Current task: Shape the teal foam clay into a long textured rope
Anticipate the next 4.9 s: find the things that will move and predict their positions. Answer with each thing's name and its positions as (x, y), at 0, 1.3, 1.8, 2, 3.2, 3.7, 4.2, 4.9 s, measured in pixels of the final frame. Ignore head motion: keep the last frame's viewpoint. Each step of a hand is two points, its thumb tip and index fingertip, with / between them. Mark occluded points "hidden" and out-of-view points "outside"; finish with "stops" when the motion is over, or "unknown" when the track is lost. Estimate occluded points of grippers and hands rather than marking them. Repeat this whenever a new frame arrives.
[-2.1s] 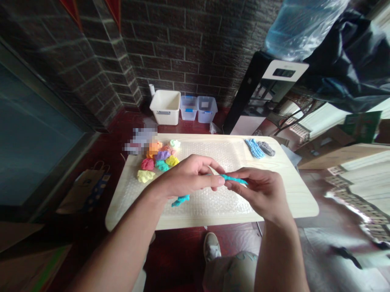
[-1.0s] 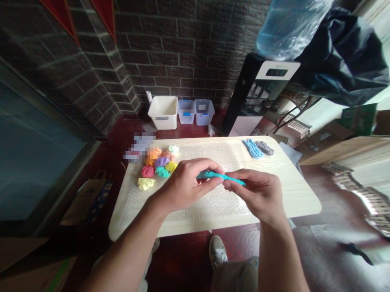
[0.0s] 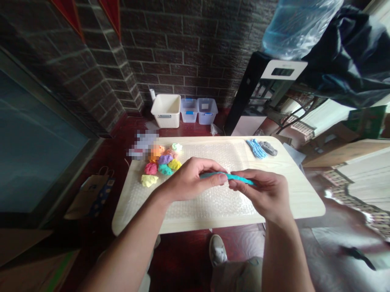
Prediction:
teal foam clay rope: (230, 177) (229, 179) (229, 178) (228, 179) (224, 184) (221, 188) (218, 191) (213, 191)
left hand: (228, 180)/(229, 179) (227, 178)/(224, 186) (227, 179)/(227, 185) (226, 180)/(223, 187) (220, 185)/(214, 194) (217, 189)/(215, 195) (212, 195)/(210, 201) (207, 197)/(208, 198)
right hand: (230, 185)/(231, 177) (228, 186)/(229, 179) (229, 185)/(230, 179) (229, 187)/(228, 180) (221, 190)/(219, 185) (218, 193)/(213, 187) (217, 195)/(213, 192) (215, 196)/(211, 190)

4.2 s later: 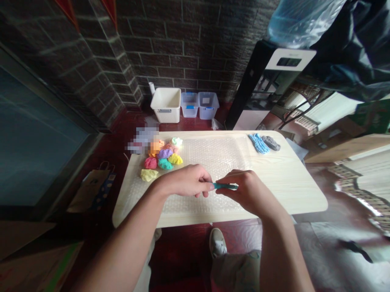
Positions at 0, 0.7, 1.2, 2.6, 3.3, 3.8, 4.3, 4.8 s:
teal foam clay rope: (219, 186) (214, 186) (216, 186) (214, 185) (212, 178) stops
left hand: (213, 190)/(211, 196) (208, 192)/(208, 193) (207, 187)/(207, 190) (207, 186)/(208, 188) (201, 175)/(202, 179) (200, 174)/(199, 171) stops
right hand: (218, 190)/(214, 187) (216, 191)/(211, 184) (213, 190)/(210, 185) (213, 189)/(210, 186) (219, 183)/(216, 179) (216, 181)/(214, 178) (213, 181)/(213, 176) (212, 180)/(211, 177)

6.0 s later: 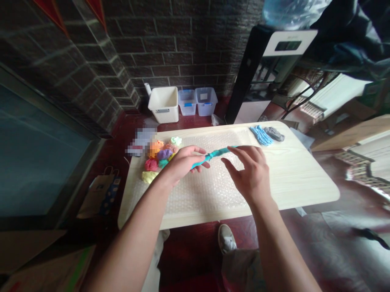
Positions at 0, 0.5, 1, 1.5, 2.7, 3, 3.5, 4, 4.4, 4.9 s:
teal foam clay rope: (218, 152) (227, 141) (226, 142) (229, 138) (232, 142) (231, 140) (230, 142) (231, 146) (228, 144) (223, 142)
left hand: (206, 157)/(207, 154) (218, 161)/(218, 155) (226, 165)/(223, 151) (223, 160)/(225, 153) (225, 166)/(228, 160) (226, 163)/(229, 155) (223, 161)/(229, 158) (224, 168)/(228, 169) (225, 163)/(230, 156) (222, 157)/(226, 154)
right hand: (225, 158)/(227, 148) (219, 159)/(222, 155) (225, 157)/(225, 155) (226, 158)/(224, 155) (229, 159)/(226, 160) (229, 159)/(225, 158) (228, 159)/(224, 159) (228, 163)/(226, 167) (226, 160)/(229, 151) (232, 158)/(233, 152)

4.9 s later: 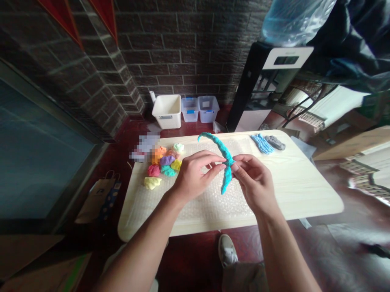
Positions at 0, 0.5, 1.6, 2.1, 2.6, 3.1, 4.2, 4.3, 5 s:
teal foam clay rope: (225, 151) (226, 155) (204, 161) (200, 162) (196, 165) (197, 166) (190, 163) (191, 163) (211, 152)
left hand: (224, 165)/(227, 162) (222, 168)/(228, 165) (200, 144)/(202, 141) (196, 145)/(189, 134) (174, 134)/(173, 134) (178, 137)/(185, 139) (193, 144)/(198, 146) (199, 149)/(203, 150) (218, 156)/(217, 158)
right hand: (233, 166)/(235, 161) (230, 168)/(232, 164) (211, 182)/(213, 182) (211, 180)/(213, 188) (211, 186)/(214, 191) (205, 187)/(207, 189) (193, 196)/(192, 197) (190, 201)/(189, 198) (201, 188)/(209, 194)

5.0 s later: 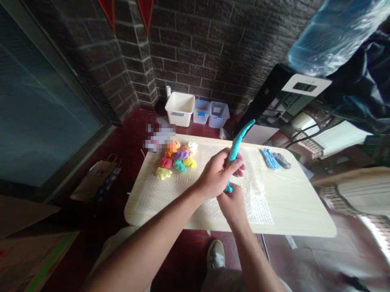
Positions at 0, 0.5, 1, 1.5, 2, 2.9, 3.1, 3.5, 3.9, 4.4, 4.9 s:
teal foam clay rope: (233, 157) (233, 157) (227, 152) (212, 147) (228, 149) (219, 158) (215, 166) (212, 172) stops
left hand: (245, 161)/(241, 163) (247, 158)/(241, 162) (241, 153)/(237, 157) (223, 139)/(222, 143) (234, 151)/(237, 150) (228, 142)/(224, 143) (226, 143)/(222, 146) (224, 142)/(221, 150) (229, 147)/(223, 156) (225, 146)/(221, 156) (223, 145)/(221, 155)
right hand: (214, 188)/(221, 195) (215, 188)/(222, 193) (211, 187)/(221, 197) (210, 195)/(208, 188) (213, 190)/(216, 195) (221, 184)/(224, 178) (218, 187)/(218, 183) (215, 187)/(211, 188) (216, 190)/(213, 189) (214, 189)/(211, 187) (217, 190)/(211, 186)

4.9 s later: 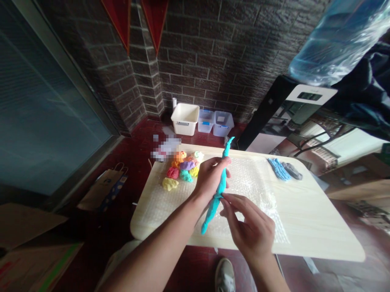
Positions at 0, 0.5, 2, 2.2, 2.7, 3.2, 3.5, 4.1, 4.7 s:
teal foam clay rope: (222, 186) (222, 185) (223, 186) (224, 184) (224, 184) (225, 185) (226, 186) (224, 185) (230, 187)
left hand: (231, 156)/(229, 166) (233, 155)/(234, 161) (232, 156)/(235, 161) (230, 154)/(235, 159) (232, 153)/(235, 158) (234, 156)/(237, 161) (234, 156)/(236, 162) (228, 153)/(233, 159) (235, 158)/(238, 167)
right hand: (227, 204)/(221, 199) (227, 205)/(221, 201) (226, 203)/(223, 200) (227, 203)/(224, 201) (228, 204)/(223, 201) (229, 204)/(224, 201) (230, 206)/(223, 203) (228, 203)/(225, 202) (238, 200)/(232, 199)

